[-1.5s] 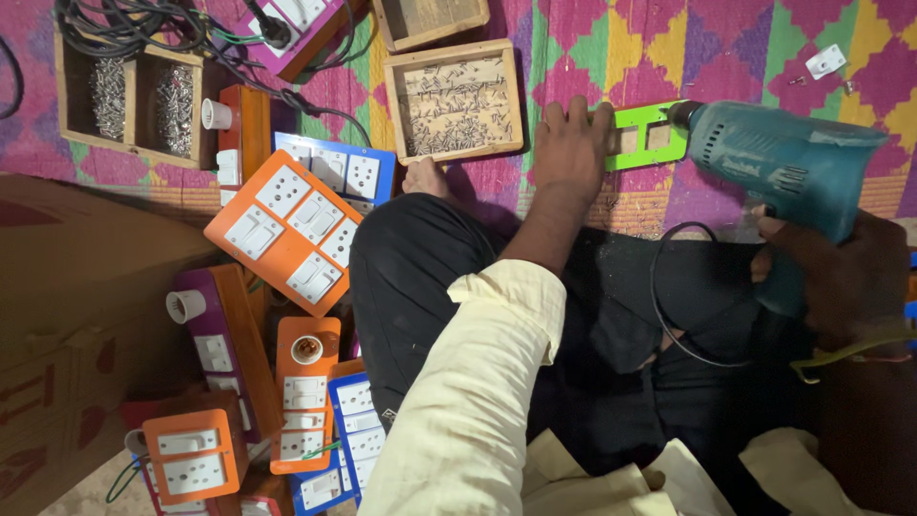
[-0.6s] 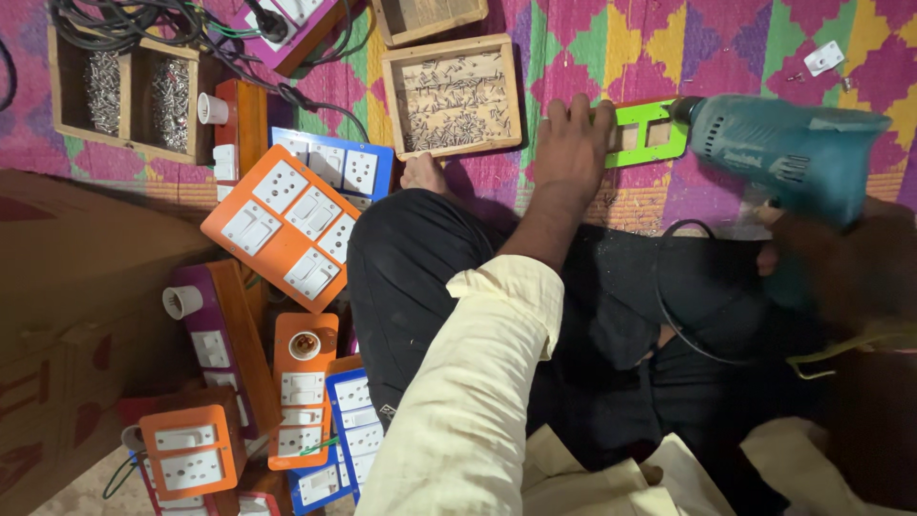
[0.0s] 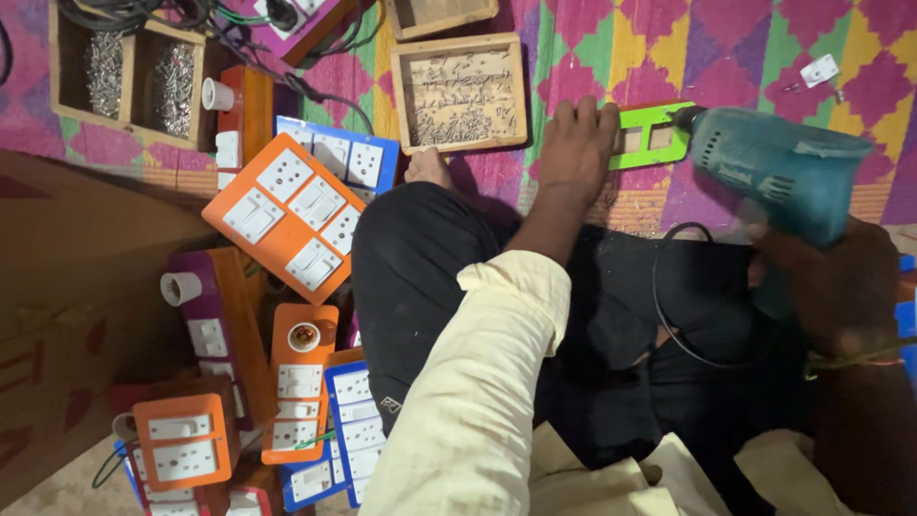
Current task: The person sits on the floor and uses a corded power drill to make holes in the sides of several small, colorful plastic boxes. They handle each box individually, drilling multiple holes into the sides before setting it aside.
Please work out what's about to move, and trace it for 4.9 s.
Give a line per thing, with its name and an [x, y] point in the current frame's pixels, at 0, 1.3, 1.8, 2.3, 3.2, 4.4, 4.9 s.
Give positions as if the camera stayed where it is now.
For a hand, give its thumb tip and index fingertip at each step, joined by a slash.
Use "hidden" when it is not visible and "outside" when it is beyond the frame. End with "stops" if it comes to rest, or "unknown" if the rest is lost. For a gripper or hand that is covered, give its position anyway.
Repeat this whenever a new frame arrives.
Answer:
teal corded power drill: [781, 169] [709, 223] [710, 221] [711, 222] [704, 222] [721, 203] [711, 187]
left hand: [609, 133]/[609, 110] [580, 148]/[575, 126] [579, 147]/[574, 128] [576, 144]/[575, 127] [581, 150]/[576, 128] [586, 153]/[577, 126] [591, 160]/[583, 125]
right hand: [758, 226]/[756, 237] [709, 283]/[704, 277] [707, 283]/[704, 277] [710, 284]/[704, 273] [698, 285]/[704, 292] [708, 266]/[708, 254] [696, 245]/[700, 247]

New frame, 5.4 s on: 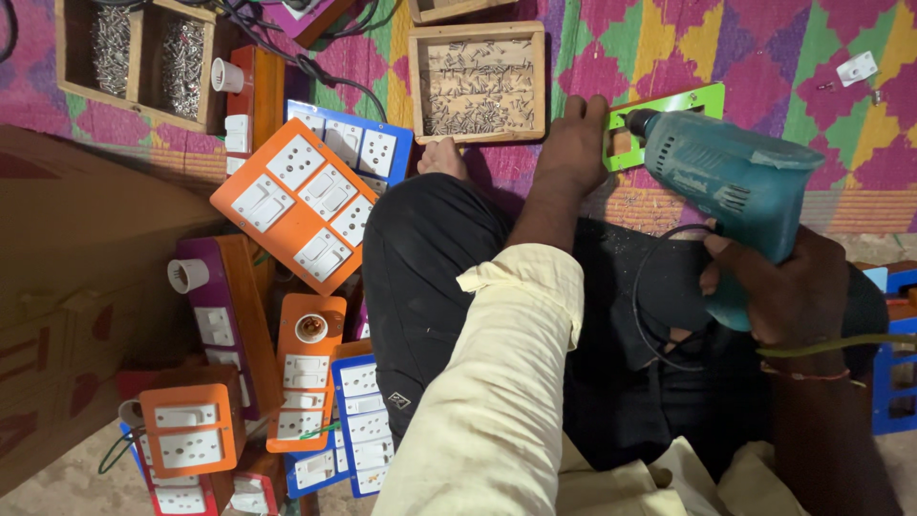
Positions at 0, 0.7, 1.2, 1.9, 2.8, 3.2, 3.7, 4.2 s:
teal corded power drill: [734, 179] [744, 174] [739, 180] [739, 178] [735, 185] [745, 189] [823, 275] [810, 281]
lime green switch box: [665, 126] [666, 126] [669, 125] [669, 125] [670, 123] [671, 123] [657, 118] [641, 126]
left hand: [606, 145]/[602, 110] [604, 147]/[606, 108] [608, 159]/[606, 111] [610, 165]/[606, 108] [613, 144]/[611, 111] [614, 161]/[609, 111] [613, 170]/[604, 87] [610, 123]/[608, 103]
right hand: [717, 244]/[719, 242] [726, 238]/[728, 239] [719, 247]/[725, 240] [722, 246]/[725, 234] [715, 256]/[721, 266] [722, 260]/[729, 249] [835, 322]/[795, 293] [828, 343]/[782, 322]

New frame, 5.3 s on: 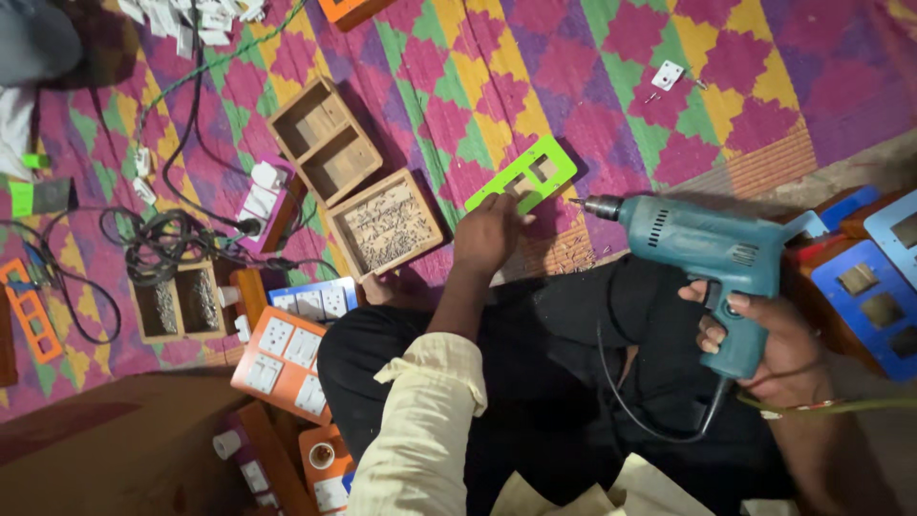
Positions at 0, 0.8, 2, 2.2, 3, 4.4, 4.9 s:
teal corded power drill: [714, 252] [709, 247] [705, 251] [707, 250] [704, 253] [647, 247] [615, 238]
lime green switch box: [523, 182] [514, 183] [521, 195] [521, 198] [515, 188] outside outside
light blue switch box: [900, 236] [900, 236] [900, 236] [900, 236] [900, 236] [900, 236] [848, 261]
dark blue switch box: [871, 301] [871, 301] [871, 301] [871, 301] [871, 301] [871, 301] [807, 319]
left hand: [523, 214]/[516, 206] [546, 186]/[544, 177] [521, 187]/[526, 156] [522, 186]/[532, 151] [489, 228]/[482, 167] [893, 293]/[913, 281] [806, 285]/[825, 268]
right hand: [737, 303]/[702, 284] [734, 300]/[696, 283] [727, 304]/[693, 286] [729, 307]/[696, 286] [725, 309]/[694, 288] [661, 300]/[651, 291] [600, 275]/[589, 276]

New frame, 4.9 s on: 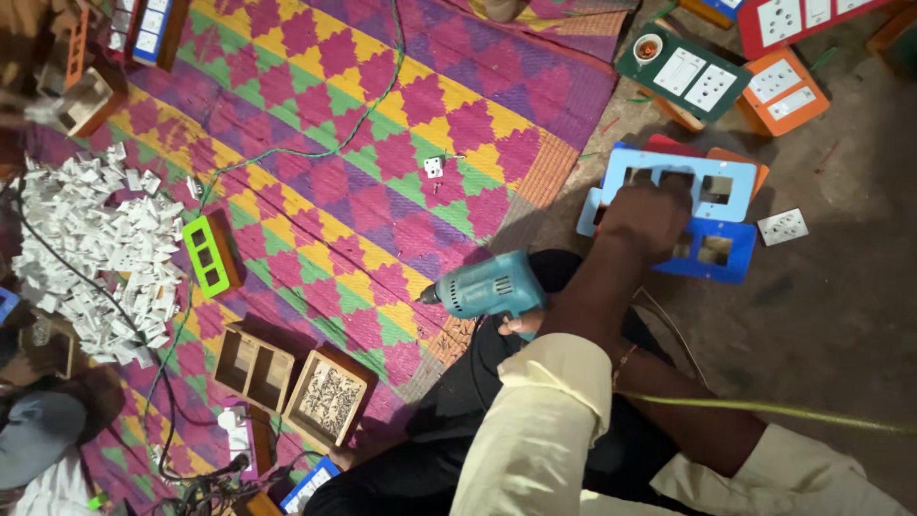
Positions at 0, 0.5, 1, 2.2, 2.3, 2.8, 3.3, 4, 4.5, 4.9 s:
teal corded power drill: [494, 290] [506, 285] [521, 247] [466, 282] [468, 281] [478, 270] [473, 277] [468, 276] [488, 263] [551, 229]
light blue switch box: [678, 183] [374, 133] [377, 292] [398, 277] [398, 277] [397, 279] [395, 281] [391, 280] [389, 285] [378, 298]
dark blue switch box: [692, 245] [451, 164] [427, 301] [447, 281] [446, 281] [446, 280] [447, 280] [445, 279] [442, 280] [434, 290]
left hand: [663, 223]/[671, 198] [434, 182]/[402, 170] [422, 303]/[398, 290] [431, 285]/[424, 275] [428, 284]/[424, 275] [423, 282]/[422, 274] [425, 282]/[422, 273] [426, 280]/[422, 270] [424, 281]/[421, 273] [425, 284]/[413, 272]
right hand: [501, 327]/[499, 330] [526, 319]/[514, 316] [548, 295]/[535, 277] [490, 312]/[509, 301] [492, 310]/[512, 300] [505, 302]/[527, 293] [500, 310]/[520, 297] [500, 310]/[535, 299] [522, 293]/[545, 291] [581, 264]/[594, 257]

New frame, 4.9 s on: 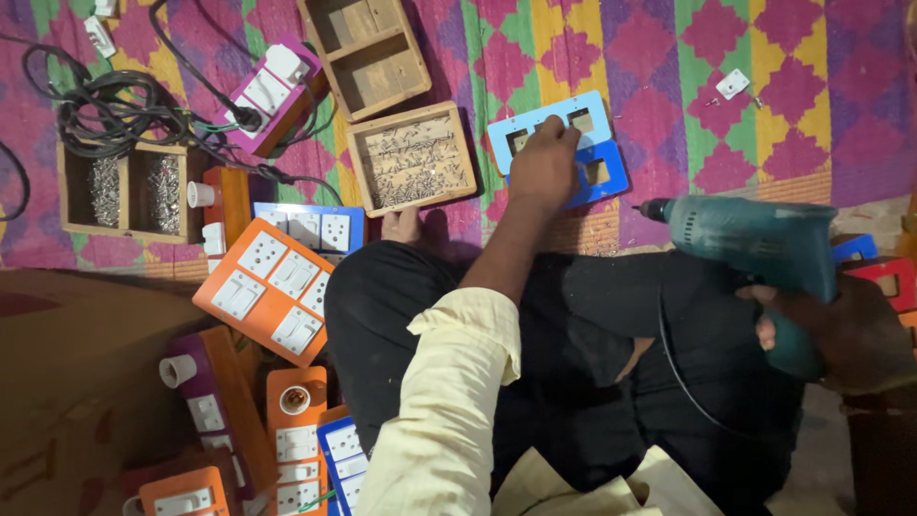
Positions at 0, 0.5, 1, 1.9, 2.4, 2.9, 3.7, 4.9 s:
teal corded power drill: [762, 244] [699, 164] [698, 160] [689, 159] [700, 152] [695, 154] [696, 129] [785, 216]
left hand: [570, 164]/[574, 143] [551, 219]/[557, 175] [543, 197]/[556, 164] [550, 193]/[563, 166] [552, 190]/[565, 166] [551, 197]/[565, 167] [555, 189]/[568, 168] [580, 168]/[585, 151]
right hand: [763, 293]/[757, 295] [704, 214]/[712, 222] [702, 211]/[713, 223] [696, 212]/[695, 222] [704, 208]/[712, 207] [697, 209]/[709, 211] [700, 183]/[718, 190] [770, 249]/[735, 242]

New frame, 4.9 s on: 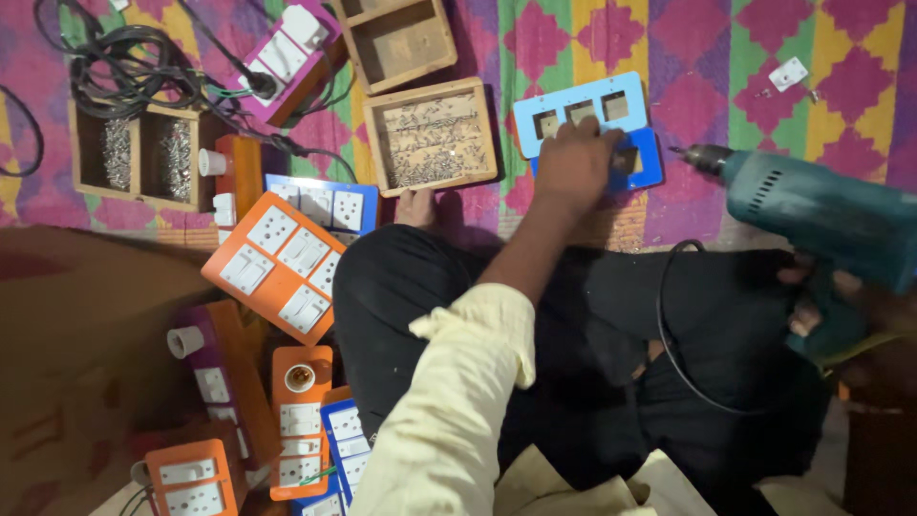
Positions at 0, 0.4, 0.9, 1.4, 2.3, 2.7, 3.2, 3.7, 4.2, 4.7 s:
teal corded power drill: [828, 222] [819, 246] [804, 247] [803, 247] [795, 246] [794, 245] [790, 244] [792, 241] [752, 236] [672, 219]
dark blue switch box: [599, 165] [590, 173] [583, 176] [579, 178] [579, 177] [576, 177] [579, 172] [578, 172] [577, 169] [598, 162]
left hand: [610, 154]/[616, 137] [608, 152]/[614, 144] [605, 144]/[608, 138] [608, 151]/[614, 130] [602, 151]/[615, 133] [605, 139]/[591, 140] [622, 200]/[612, 186] [620, 207]/[608, 195] [526, 195]/[512, 144] [542, 188]/[542, 144]
right hand: [807, 256]/[769, 245] [826, 303]/[784, 282] [811, 309]/[770, 284] [809, 313]/[783, 287] [801, 312]/[770, 285] [798, 313]/[771, 287] [796, 310]/[765, 278] [798, 306]/[767, 280] [763, 298]/[738, 272] [680, 279]/[694, 284]

